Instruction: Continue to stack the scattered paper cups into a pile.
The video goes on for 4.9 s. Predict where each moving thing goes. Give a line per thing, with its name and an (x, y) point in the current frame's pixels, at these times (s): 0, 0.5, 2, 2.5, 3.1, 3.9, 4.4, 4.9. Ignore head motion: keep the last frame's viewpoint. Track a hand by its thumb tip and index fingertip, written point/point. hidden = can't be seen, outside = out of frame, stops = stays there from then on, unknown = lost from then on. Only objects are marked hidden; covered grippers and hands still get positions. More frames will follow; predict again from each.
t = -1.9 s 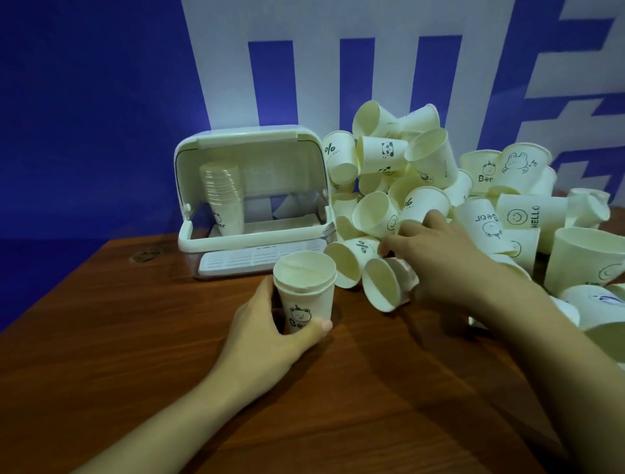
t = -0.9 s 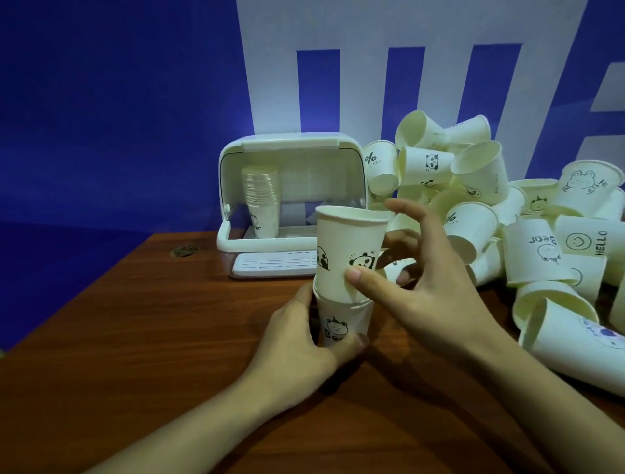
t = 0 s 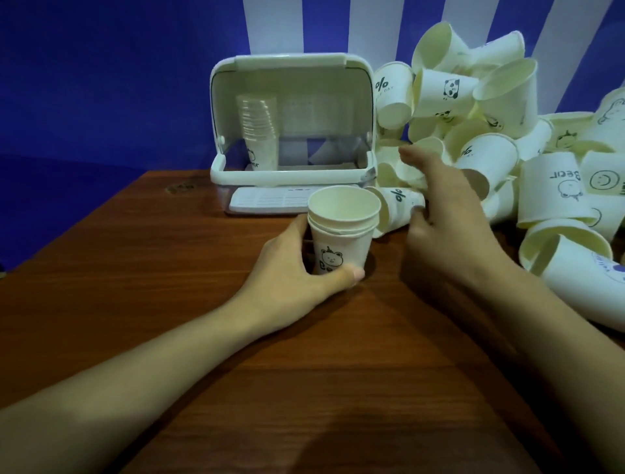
smiley HELLO paper cup: (426, 161) (426, 161) (401, 213) (440, 118) (350, 196) hidden hidden hidden
percent-sign NICE paper cup: (485, 163) (485, 163) (485, 163) (485, 163) (485, 163) (398, 216) (425, 139) (423, 121)
left hand: (359, 270)/(334, 212) (359, 272)/(337, 216) (363, 275)/(342, 219) (363, 274)/(342, 217) (362, 276)/(344, 220) stops
right hand: (407, 212)/(399, 151) (382, 234)/(390, 194) (424, 238)/(408, 162) (433, 131)/(464, 109) (345, 200)/(371, 153) (362, 220)/(393, 226) (427, 124)/(428, 122) (422, 125)/(426, 117)

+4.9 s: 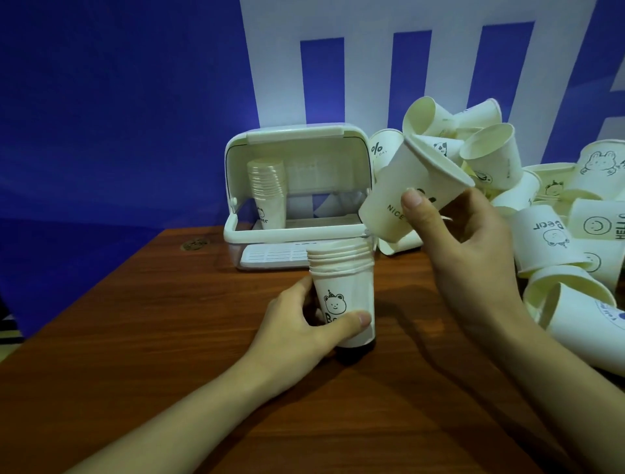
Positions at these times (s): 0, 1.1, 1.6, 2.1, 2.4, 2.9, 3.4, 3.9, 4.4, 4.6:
paper cup stack with bear print: (343, 293) (339, 283) (351, 290) (362, 304) (357, 302) (339, 283) (343, 285) (342, 283) (337, 281) (337, 280)
percent-sign NICE paper cup: (412, 190) (338, 251) hidden hidden hidden hidden hidden hidden hidden hidden
paper cup with round purple logo: (586, 327) (586, 327) (575, 326) (368, 206) (368, 222) (332, 238) hidden hidden hidden hidden
smiley HELLO paper cup: (400, 242) (400, 242) (400, 242) (400, 242) (400, 242) (400, 242) (400, 238) (381, 142) (342, 211) (337, 228)
left hand: (365, 318)/(347, 276) (359, 315)/(336, 287) (379, 329)/(351, 286) (379, 337)/(362, 293) (377, 333)/(354, 286) (358, 313)/(342, 284) (365, 315)/(346, 282) (364, 313)/(338, 279) stops
right hand: (411, 193)/(415, 183) (398, 232)/(396, 231) (577, 329)/(587, 281) (372, 203)/(403, 138) (377, 232)/(393, 187) (412, 248)/(399, 201) (418, 263)/(403, 227) (376, 176)/(404, 139) (348, 224)/(341, 213) (361, 220)/(350, 215)

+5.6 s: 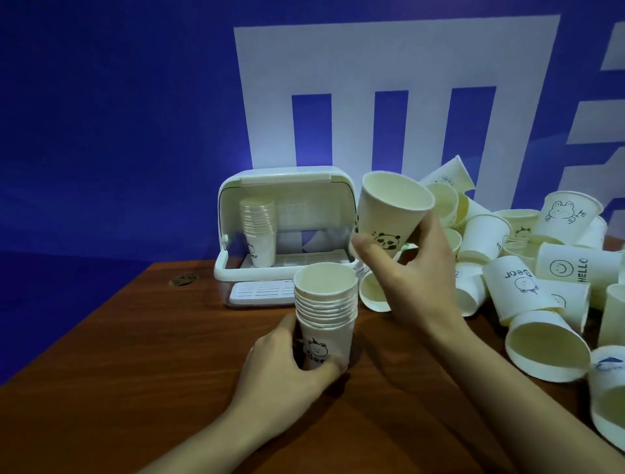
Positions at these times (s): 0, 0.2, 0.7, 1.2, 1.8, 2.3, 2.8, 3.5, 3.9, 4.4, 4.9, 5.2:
panda paper cup: (389, 217) (359, 228) (324, 274) (328, 277) hidden hidden hidden hidden hidden hidden hidden hidden
paper cup with round blue logo: hidden (439, 297) (439, 297) (439, 297) (412, 276) (315, 242) (314, 266) hidden hidden hidden hidden hidden
paper cup with green print: hidden hidden hidden hidden hidden (449, 316) (449, 316) (450, 323) (398, 275) (332, 242) (328, 267) hidden
creased percent-sign paper cup: (376, 291) (376, 291) (376, 291) (376, 291) (376, 291) (376, 291) (376, 291) (376, 291) (376, 291) (376, 291) (376, 291) (379, 303)
right hand: (359, 238)/(386, 218) (337, 253)/(371, 206) (328, 277)/(333, 258) (385, 253)/(400, 233) (401, 258)/(434, 260) (304, 264)/(333, 252) (332, 258)/(330, 246) (443, 314)/(447, 290) (422, 259)/(412, 256) (363, 216)/(359, 233) (382, 290)/(363, 232) (396, 285)/(372, 240)

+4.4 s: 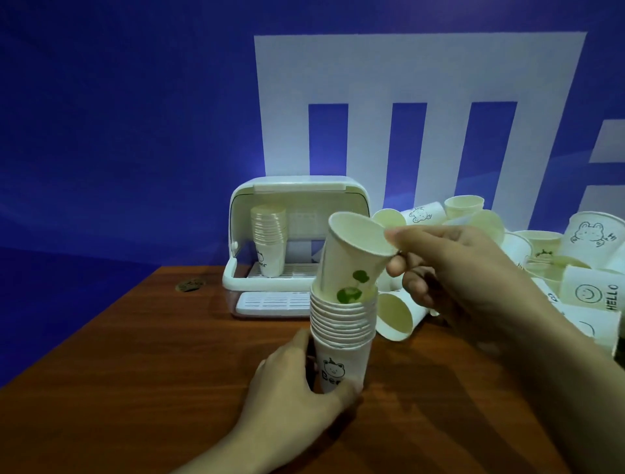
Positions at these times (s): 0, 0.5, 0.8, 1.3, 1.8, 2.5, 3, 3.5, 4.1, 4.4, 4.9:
paper cup stack with bear print: (342, 340) (342, 330) (343, 332) (340, 330) (341, 330) (340, 330) (345, 333) (348, 330) (355, 335) stops
paper cup with green print: (353, 258) (343, 282) hidden hidden hidden hidden hidden hidden hidden hidden hidden
creased percent-sign paper cup: (400, 313) (400, 313) (398, 325) (450, 360) (473, 413) (342, 277) (352, 281) hidden hidden hidden hidden
smiley HELLO paper cup: (456, 269) (456, 269) (456, 269) (456, 269) (456, 269) (456, 269) (456, 269) (447, 225) (372, 247) (362, 243) (352, 284)
right hand: (385, 231)/(380, 249) (398, 308)/(379, 246) (413, 303)/(387, 254) (441, 232)/(436, 232) (429, 417)/(434, 346) (345, 263)/(342, 242) (390, 272)/(391, 240) (435, 240)/(486, 218) (364, 253)/(392, 232) (356, 254)/(380, 240) (355, 242)/(355, 231)

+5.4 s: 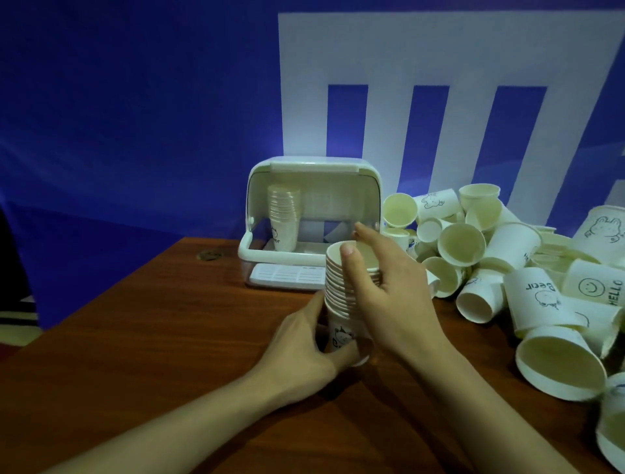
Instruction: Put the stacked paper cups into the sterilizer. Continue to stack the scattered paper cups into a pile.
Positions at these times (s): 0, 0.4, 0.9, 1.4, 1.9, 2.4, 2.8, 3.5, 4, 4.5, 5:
paper cup stack with bear print: (349, 305) (320, 192) (324, 222) (307, 221) (311, 218) stops
percent-sign paper cup: (406, 271) (406, 271) (406, 271) (406, 271) (406, 271) (423, 261) (372, 294) (382, 313) (390, 313) (398, 322) (401, 330)
Bear paper cup: (540, 301) (540, 301) (540, 301) (540, 301) (540, 301) (540, 301) (540, 301) (514, 282) (432, 243) (419, 261) (416, 278)
left hand: (364, 339)/(350, 297) (339, 232)/(310, 202) (338, 247)/(310, 233) (317, 240)/(296, 233) (340, 214)/(333, 216) (427, 261)/(406, 254) (380, 294)/(373, 287) (392, 339)/(377, 273) (398, 344)/(370, 268) (407, 346)/(386, 294) (411, 349)/(393, 295)
right hand: (347, 247)/(352, 222) (409, 265)/(398, 255) (400, 273)/(387, 276) (387, 278)/(375, 287) (388, 278)/(379, 284) (445, 273)/(429, 278) (448, 265)/(443, 260) (513, 315)/(543, 287) (428, 239)/(458, 227) (411, 261)/(443, 221) (392, 281)/(404, 241)

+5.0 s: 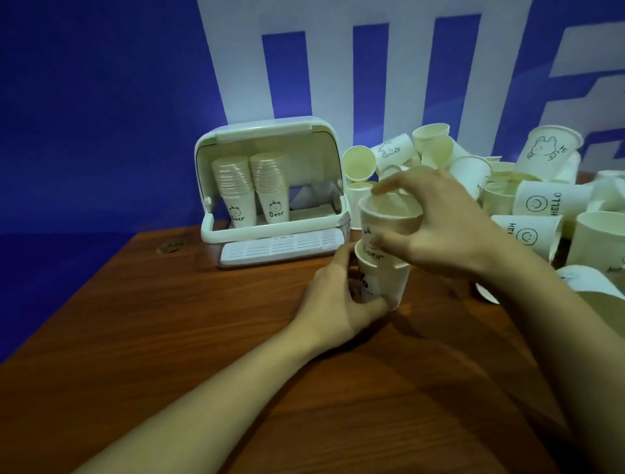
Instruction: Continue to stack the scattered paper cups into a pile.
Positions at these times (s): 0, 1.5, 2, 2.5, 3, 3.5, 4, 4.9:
percent-sign paper cup: (382, 279) (388, 269) (389, 277) (388, 279) (388, 270) (390, 265) (390, 267) (389, 276)
Bear paper cup: (390, 227) (386, 249) hidden hidden hidden hidden hidden hidden
smiley HELLO paper cup: (488, 292) (407, 208) (393, 231) (377, 232) (385, 251) hidden hidden hidden
paper cup with blue drawing: (596, 293) (596, 293) (596, 293) (596, 293) (596, 293) (498, 291) (428, 185) (387, 231)
left hand: (394, 294)/(369, 248) (405, 294)/(377, 240) (401, 301)/(380, 258) (402, 299)/(373, 248) (403, 295)/(379, 245) (402, 297)/(378, 243) (404, 299)/(378, 243) (404, 299)/(379, 253)
right hand: (368, 233)/(372, 192) (434, 160)/(457, 171) (397, 172)/(415, 195) (405, 172)/(393, 195) (452, 214)/(488, 196) (472, 286)/(474, 241) (447, 152)/(430, 185) (463, 130)/(419, 178)

